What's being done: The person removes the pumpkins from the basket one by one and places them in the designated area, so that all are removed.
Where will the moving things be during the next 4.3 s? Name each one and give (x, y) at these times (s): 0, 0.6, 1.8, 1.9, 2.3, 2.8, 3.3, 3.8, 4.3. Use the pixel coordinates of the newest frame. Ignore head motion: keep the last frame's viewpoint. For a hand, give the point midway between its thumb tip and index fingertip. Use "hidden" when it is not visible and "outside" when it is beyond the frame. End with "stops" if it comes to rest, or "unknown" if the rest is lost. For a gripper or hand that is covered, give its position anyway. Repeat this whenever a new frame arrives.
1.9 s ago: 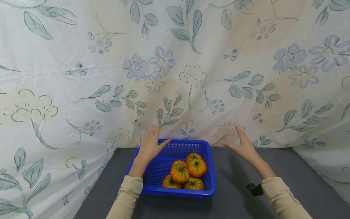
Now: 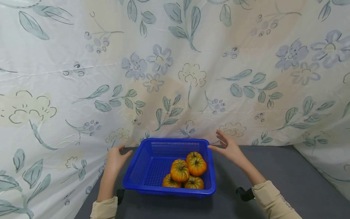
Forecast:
left hand: (128, 150) (124, 159) (127, 167) stops
right hand: (215, 138) (207, 141) (191, 150) (190, 151) (186, 154) (182, 158) (179, 163) (178, 168) (178, 170)

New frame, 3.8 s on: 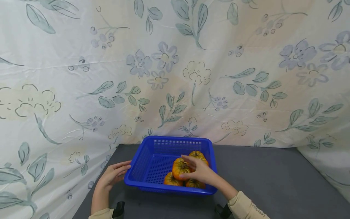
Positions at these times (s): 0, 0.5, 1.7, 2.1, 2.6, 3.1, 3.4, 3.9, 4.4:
small orange pumpkin: (182, 170) (181, 170) (182, 169) (181, 169) (181, 169) (180, 170) (180, 169) (183, 165) (189, 155)
right hand: (182, 166) (182, 168) (182, 167) (182, 167) (183, 168) (182, 168) (182, 167) (185, 162) (191, 153)

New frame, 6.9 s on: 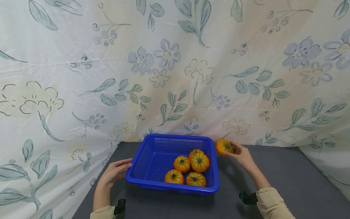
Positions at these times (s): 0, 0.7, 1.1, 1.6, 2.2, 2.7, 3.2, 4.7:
small orange pumpkin: (225, 148) (229, 155) (230, 157) (231, 158) (229, 158) (229, 157) (228, 157) (227, 160)
right hand: (229, 147) (233, 154) (234, 156) (234, 157) (233, 156) (233, 156) (232, 155) (208, 139)

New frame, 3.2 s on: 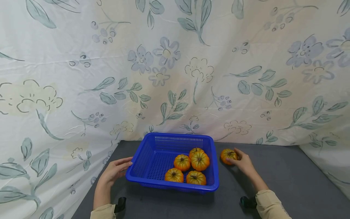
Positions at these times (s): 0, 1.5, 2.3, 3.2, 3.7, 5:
right hand: (233, 154) (208, 138) (190, 143) (196, 157) (197, 158) (198, 159)

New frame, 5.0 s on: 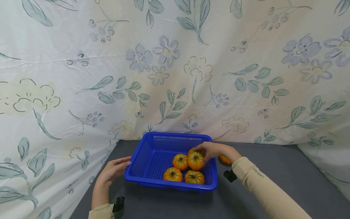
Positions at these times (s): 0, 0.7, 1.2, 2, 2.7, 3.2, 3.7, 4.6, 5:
small orange pumpkin: (197, 160) (196, 156) (199, 150) (214, 143) (226, 143) (235, 145) (241, 149) (247, 157) (246, 157)
right hand: (197, 158) (198, 153) (202, 147) (218, 141) (231, 142) (239, 143) (245, 148) (251, 157) (251, 156)

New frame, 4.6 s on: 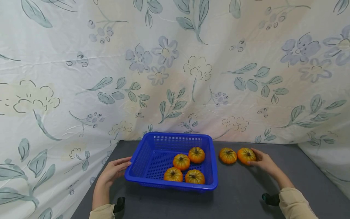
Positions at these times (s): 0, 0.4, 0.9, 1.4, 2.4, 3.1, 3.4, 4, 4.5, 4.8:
right hand: (251, 156) (252, 155) (251, 155) (251, 155) (241, 140) unknown

